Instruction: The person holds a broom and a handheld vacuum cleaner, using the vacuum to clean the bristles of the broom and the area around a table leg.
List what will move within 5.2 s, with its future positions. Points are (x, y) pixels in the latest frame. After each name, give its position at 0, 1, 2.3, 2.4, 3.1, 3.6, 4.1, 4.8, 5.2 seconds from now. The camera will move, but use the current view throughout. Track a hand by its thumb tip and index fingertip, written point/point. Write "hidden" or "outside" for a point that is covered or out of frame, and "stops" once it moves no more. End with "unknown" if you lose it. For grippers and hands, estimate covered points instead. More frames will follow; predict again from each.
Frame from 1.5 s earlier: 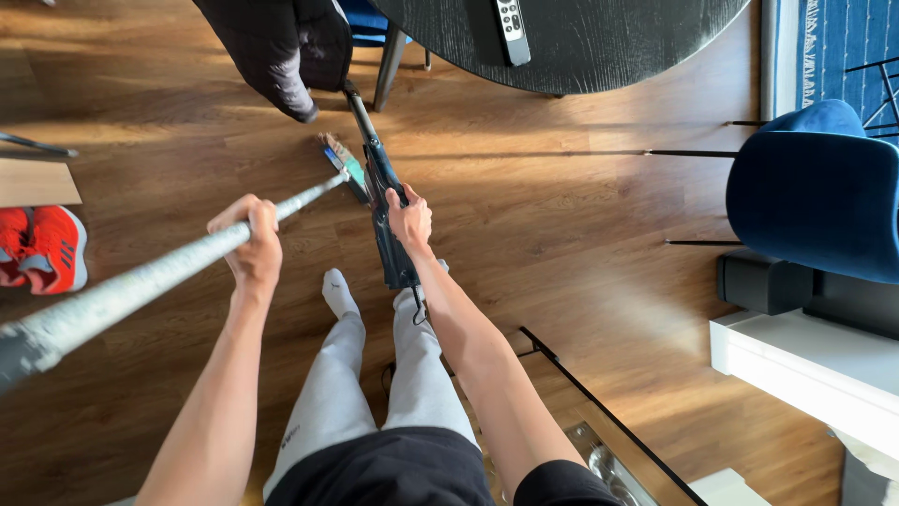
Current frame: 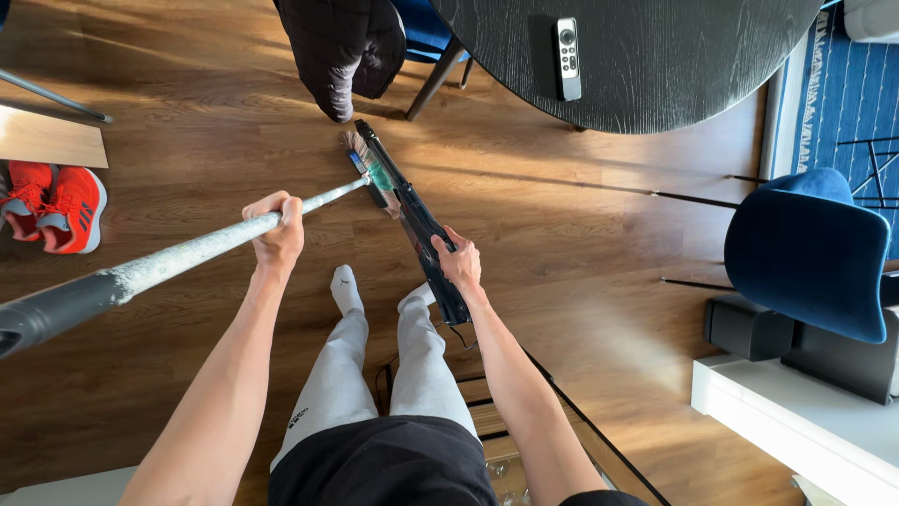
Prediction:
broom with grey handle and green bristles: (305, 207) (311, 203) (352, 208) (342, 211) (329, 218) (327, 215) (336, 209) (374, 185) (408, 154)
dark blue corded handheld vacuum cleaner: (426, 239) (451, 305) (484, 301) (476, 292) (418, 255) (436, 295) (447, 335) (509, 251) (545, 186)
left hand: (289, 201)/(283, 223) (292, 197)/(288, 217) (348, 174)/(333, 206) (331, 185)/(327, 218) (319, 198)/(310, 223) (317, 193)/(305, 215) (328, 176)/(314, 198) (370, 153)/(370, 186) (383, 125)/(378, 165)
right hand: (433, 237)/(445, 226) (464, 315)/(476, 304) (498, 316)/(509, 306) (491, 307)/(502, 296) (424, 256)/(437, 245) (450, 301)/(463, 289) (465, 343)/(477, 332) (522, 264)/(532, 253) (565, 192)/(568, 187)

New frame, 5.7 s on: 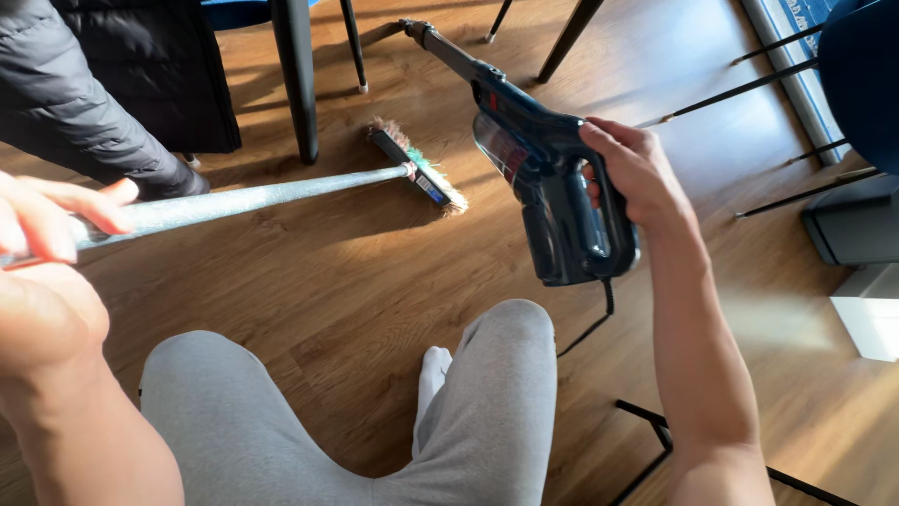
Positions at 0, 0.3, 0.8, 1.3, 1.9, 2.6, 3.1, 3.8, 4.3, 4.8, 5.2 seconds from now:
broom with grey handle and green bristles: (197, 209) (286, 222) (265, 204) (278, 197) (296, 172) (302, 141) (345, 113) (359, 115) (319, 165) (308, 224) (324, 221)
dark blue corded handheld vacuum cleaner: (531, 148) (535, 150) (566, 153) (518, 118) (532, 81) (510, 12) (525, 23) (565, 65) (583, 116) (540, 224) (510, 300)
left hand: outside/(39, 267) (259, 208)/(247, 218) (232, 185)/(219, 199) (252, 183)/(230, 189) (281, 171)/(260, 179) (276, 160)/(259, 173) (324, 131)/(313, 142) (363, 116)/(355, 127) (295, 180)/(292, 178) (252, 260)/(269, 266) (303, 266)/(307, 271)
right hand: (586, 130)/(580, 122) (586, 133)/(578, 131) (639, 137)/(630, 124) (568, 97)/(563, 82) (575, 53)/(565, 56) outside outside (614, 39)/(603, 48) (638, 113)/(631, 112) (561, 279)/(576, 248) (535, 414)/(539, 402)

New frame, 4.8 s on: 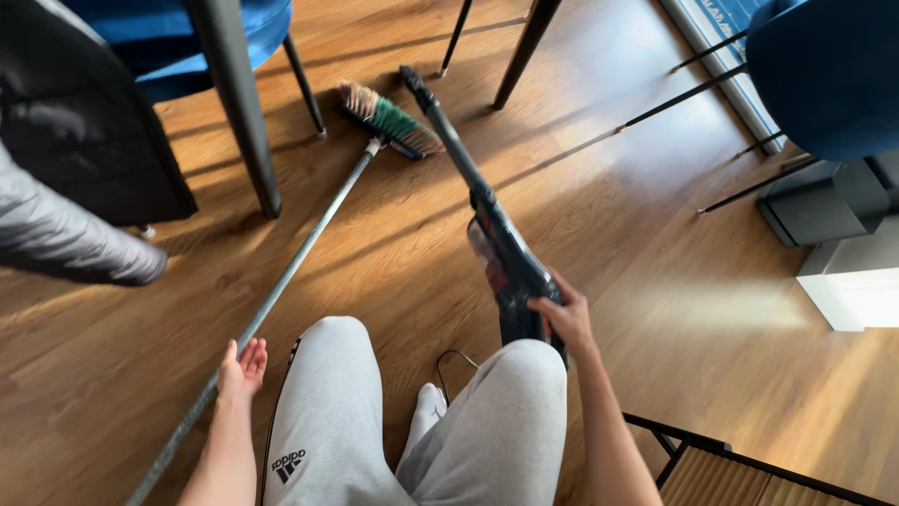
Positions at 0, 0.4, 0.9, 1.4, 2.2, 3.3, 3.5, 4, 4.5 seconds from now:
broom with grey handle and green bristles: (281, 285) (310, 256) stops
dark blue corded handheld vacuum cleaner: (503, 250) (491, 325) (479, 339) (465, 329) (459, 300) (466, 297) stops
left hand: (230, 330)/(248, 332) (283, 326)/(287, 331) (378, 278)/(378, 282) (362, 281)/(363, 285) (439, 195)/(439, 200) (446, 199)/(442, 209) stops
right hand: (531, 299)/(541, 267) (533, 435)/(536, 421) (508, 451)/(524, 421) (436, 258)/(456, 224) (452, 208)/(461, 180) (418, 128)/(424, 122) (418, 136)/(417, 131) (427, 186)/(411, 162) (422, 188)/(418, 180)

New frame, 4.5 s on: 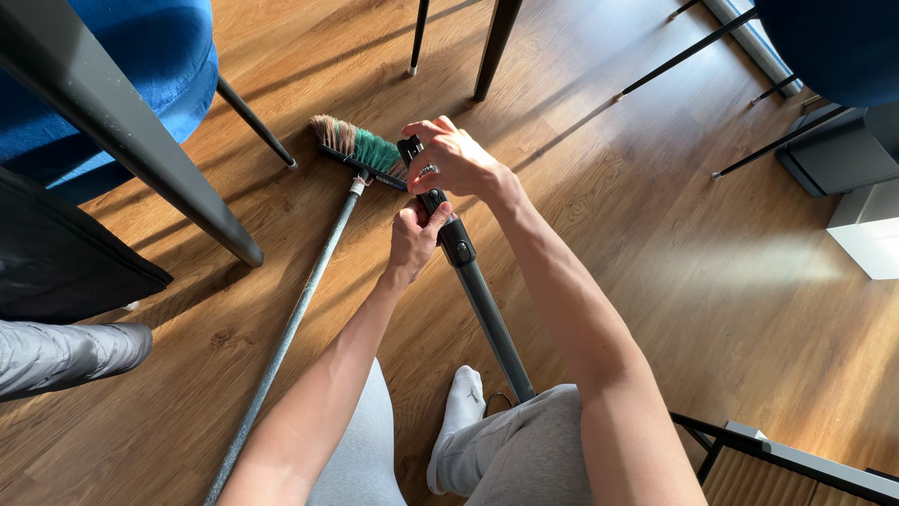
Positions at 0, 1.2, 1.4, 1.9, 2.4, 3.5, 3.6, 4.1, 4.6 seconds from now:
dark blue corded handheld vacuum cleaner: (487, 312) (487, 312) (489, 314) (476, 313) (460, 303) (417, 105) (403, 93) (407, 71) (417, 61)
left hand: (448, 204)/(446, 212) (448, 203)/(446, 207) (448, 205)/(449, 212) (433, 203)/(433, 210) (421, 187)/(414, 196) (422, 173)/(437, 169) (400, 157)/(423, 158) (374, 120)/(357, 116) (364, 134)/(347, 118)
right hand: (418, 194)/(413, 186) (430, 159)/(430, 148) (407, 125)/(407, 124) (531, 306)/(539, 269) (542, 474)/(561, 457) (423, 129)/(430, 137) (402, 142)/(405, 118) (422, 16)/(422, 27) outside/(443, 4)

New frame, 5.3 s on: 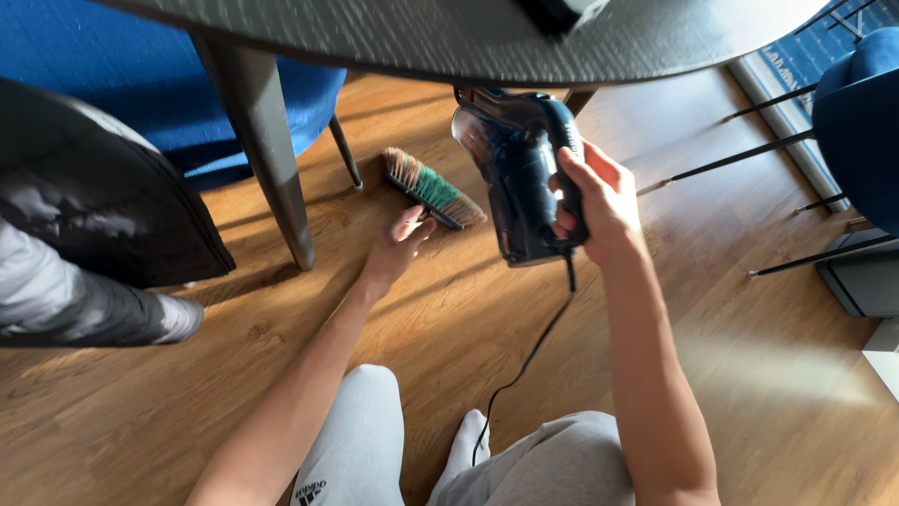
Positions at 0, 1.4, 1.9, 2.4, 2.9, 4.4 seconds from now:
dark blue corded handheld vacuum cleaner: (513, 155) (572, 281) (560, 275) (586, 286) (557, 205) (580, 210)
left hand: (428, 224)/(415, 211) (502, 275)/(499, 266) (496, 263)/(495, 260) (529, 269)/(530, 267) (520, 211)/(533, 207) (518, 242)/(498, 220)
right hand: (562, 152)/(555, 136) (727, 362)/(684, 297) (675, 356)/(649, 302) (697, 374)/(681, 319) (594, 222)/(597, 192) (626, 215)/(625, 181)

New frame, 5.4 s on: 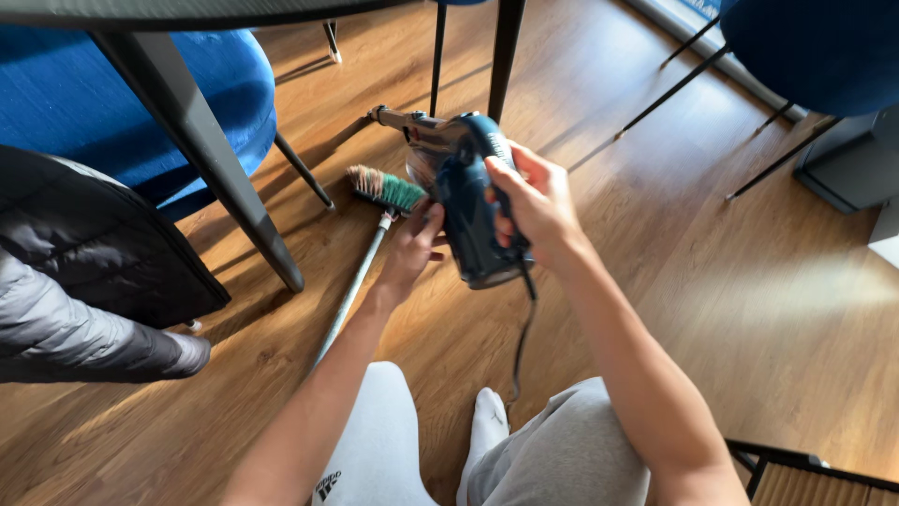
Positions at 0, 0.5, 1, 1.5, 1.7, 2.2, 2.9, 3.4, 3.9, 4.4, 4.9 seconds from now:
dark blue corded handheld vacuum cleaner: (461, 169) (393, 133) (417, 169) (433, 153) (435, 153) (403, 141) (417, 151) (425, 157) (434, 137) (424, 199) (384, 221)
left hand: (443, 209)/(441, 199) (384, 168)/(357, 155) (372, 184)/(347, 168) (402, 216)/(382, 198) (424, 214)/(413, 199) (392, 211)/(370, 190) (367, 204)/(342, 184) (368, 204)/(343, 178) (416, 223)/(390, 199) (402, 255)/(407, 231) (163, 234)/(174, 227)
right hand: (488, 164)/(482, 142) (397, 107)/(398, 103) (417, 126)/(419, 130) (447, 154)/(449, 130) (452, 147)/(453, 126) (409, 98)/(414, 85) (423, 73)/(425, 72) (434, 67)/(436, 73) (462, 117)/(460, 91) (452, 204)/(451, 162) (428, 243)/(428, 198)

